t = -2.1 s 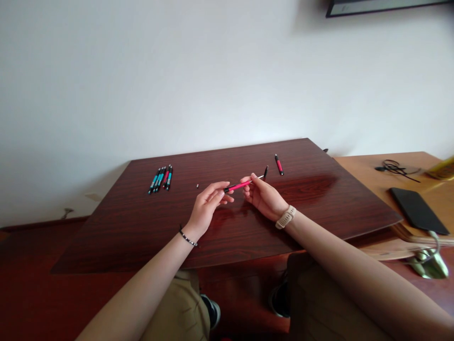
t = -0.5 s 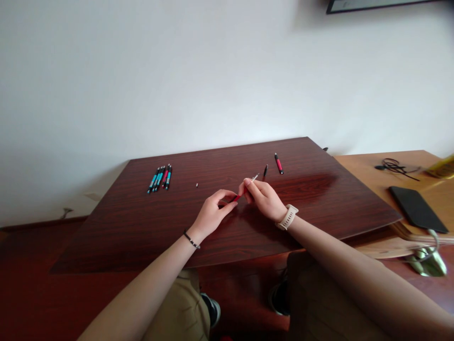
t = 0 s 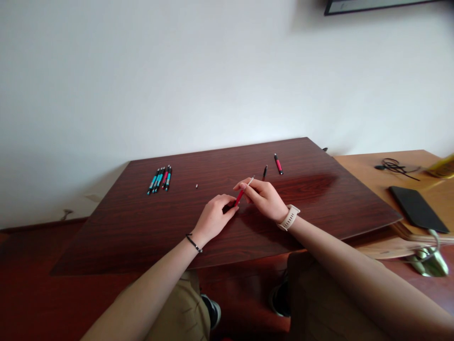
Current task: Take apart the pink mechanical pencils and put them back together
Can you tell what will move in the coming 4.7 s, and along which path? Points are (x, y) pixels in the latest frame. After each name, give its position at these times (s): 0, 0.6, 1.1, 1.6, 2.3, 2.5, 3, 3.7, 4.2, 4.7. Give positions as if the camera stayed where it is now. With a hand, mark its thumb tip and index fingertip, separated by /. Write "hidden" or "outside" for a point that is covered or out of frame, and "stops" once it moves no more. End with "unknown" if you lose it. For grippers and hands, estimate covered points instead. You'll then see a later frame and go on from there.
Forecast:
pink pencil barrel with inner tube: (240, 195) (239, 193) (241, 191) (237, 187) (242, 190) (242, 192) (250, 186) (256, 189) (256, 190) (250, 190)
small silver end cap: (196, 186) (196, 186) (196, 186) (196, 186) (196, 186) (196, 186) hidden hidden hidden (239, 201)
left hand: (238, 207)/(239, 204) (234, 205)/(236, 199) (234, 202)/(237, 198) (226, 196)/(232, 190) (224, 196)/(236, 190) (226, 197)/(236, 191) (213, 187)/(217, 184) (198, 190)/(204, 188) (209, 192)/(211, 193) (242, 206)/(239, 203)
right hand: (243, 184)/(234, 191) (245, 182)/(237, 189) (255, 173)/(244, 184) (251, 176)/(239, 184) (247, 182)/(251, 189) (247, 183)/(251, 190) (256, 172)/(257, 188) (251, 180)/(256, 186) (253, 176)/(255, 192) (258, 167)/(254, 185)

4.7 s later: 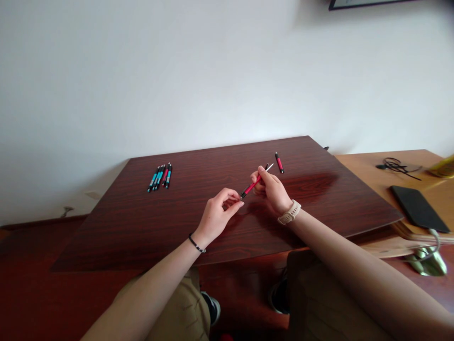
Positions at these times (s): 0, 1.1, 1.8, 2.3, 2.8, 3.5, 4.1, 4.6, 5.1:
pink pencil barrel with inner tube: (250, 188) (249, 199) (248, 202) (244, 189) (243, 190) (249, 189) (248, 191) (248, 192) (249, 176)
small silver end cap: (240, 199) hidden hidden hidden hidden hidden hidden hidden (228, 184)
left hand: (243, 204)/(239, 201) (250, 219)/(249, 199) (255, 233)/(259, 209) (236, 202)/(241, 205) (236, 204)/(237, 207) (230, 206)/(230, 196) (228, 210)/(231, 210) (228, 204)/(229, 206) (229, 185)/(227, 184)
right hand: (259, 165)/(255, 183) (248, 175)/(250, 194) (242, 181)/(246, 202) (252, 173)/(234, 191) (250, 175)/(235, 180) (257, 168)/(262, 183) (256, 170)/(261, 184) (256, 171)/(258, 188) (260, 158)/(264, 174)

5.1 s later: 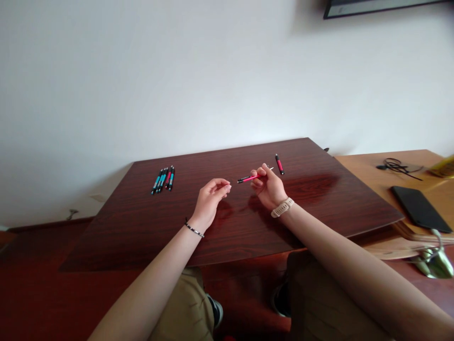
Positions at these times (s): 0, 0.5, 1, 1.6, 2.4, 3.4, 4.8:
left hand: (231, 187)/(229, 186) (235, 190)/(232, 188) (235, 190)/(233, 188) (236, 189)/(235, 190) (237, 193)/(232, 189) (232, 184)/(234, 197) (233, 187)/(233, 194)
right hand: (261, 160)/(265, 176) (262, 165)/(262, 182) (262, 166)/(263, 182) (263, 167)/(263, 183) (263, 168)/(262, 184) (262, 168)/(261, 184) (260, 169)/(247, 177)

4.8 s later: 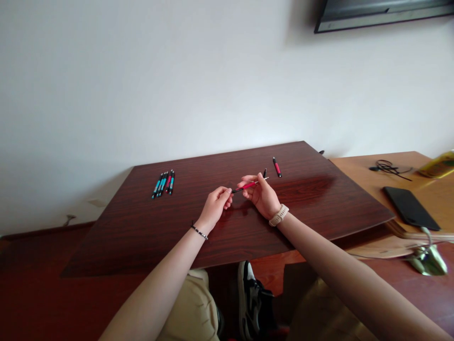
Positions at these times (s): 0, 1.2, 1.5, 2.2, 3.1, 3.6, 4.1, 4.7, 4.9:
pink pencil barrel with inner tube: (248, 187) (250, 184) (250, 185) (247, 185) (243, 186) (243, 186) (238, 191) (225, 178) (214, 174)
left hand: (232, 190)/(232, 197) (232, 190)/(234, 198) (233, 191)/(234, 196) (235, 191)/(235, 193) (232, 191)/(231, 190) (233, 191)/(232, 191) (241, 195)/(239, 191) (226, 186)/(228, 186) (218, 182)/(222, 183)
right hand: (258, 172)/(245, 180) (260, 172)/(247, 177) (259, 172)/(246, 178) (251, 179)/(244, 177) (248, 182)/(240, 185) (248, 182)/(240, 185) (241, 186)/(236, 190) (234, 196)/(230, 188) (245, 186)/(241, 184)

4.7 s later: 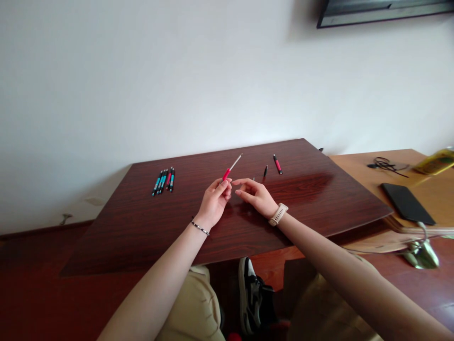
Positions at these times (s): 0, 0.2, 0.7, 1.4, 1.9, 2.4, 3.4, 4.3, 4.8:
pink pencil barrel with inner tube: (227, 174) (217, 171) (221, 172) (235, 179) (236, 179) (234, 179) (231, 178) stops
left hand: (228, 182)/(230, 182) (220, 178)/(224, 179) (222, 180)/(227, 181) (234, 186)/(239, 188) (234, 186)/(238, 188) (232, 185)/(236, 187) (230, 184)/(233, 185) stops
right hand: (237, 193)/(232, 184) (247, 182)/(243, 180) (259, 176)/(257, 162) (254, 183)/(254, 178) (254, 183)/(256, 181) (255, 184)/(257, 182) (250, 191)/(241, 189) (247, 192)/(241, 191) (255, 192)/(253, 190)

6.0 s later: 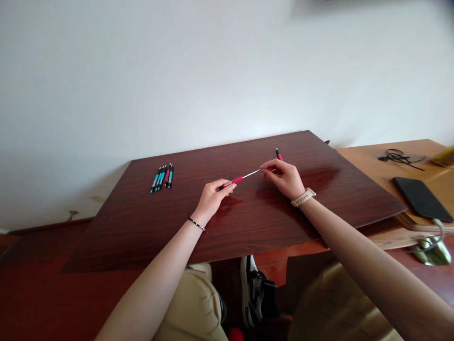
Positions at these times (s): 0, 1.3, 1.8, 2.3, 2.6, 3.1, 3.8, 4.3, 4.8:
black pencil grip with silver tip: (267, 167) (267, 167) (268, 163) (266, 164) (268, 163) (266, 165) (253, 178) (253, 181) (253, 184)
tiny metal spring: (260, 170) (247, 159) (253, 164) hidden hidden hidden hidden hidden hidden
left hand: (235, 186)/(236, 188) (236, 184)/(240, 184) (237, 186)/(241, 186) (239, 188)/(242, 190) (239, 188)/(242, 190) (239, 187)/(242, 189) (241, 190)/(243, 191) (242, 192)/(244, 193) (240, 191)/(241, 184)
right hand: (263, 172)/(262, 169) (274, 166)/(269, 158) (270, 165)/(264, 160) (267, 167)/(268, 162) (269, 165)/(271, 159) (267, 167)/(268, 161) (257, 181)/(256, 176) (256, 184)/(255, 180) (256, 181)/(258, 188)

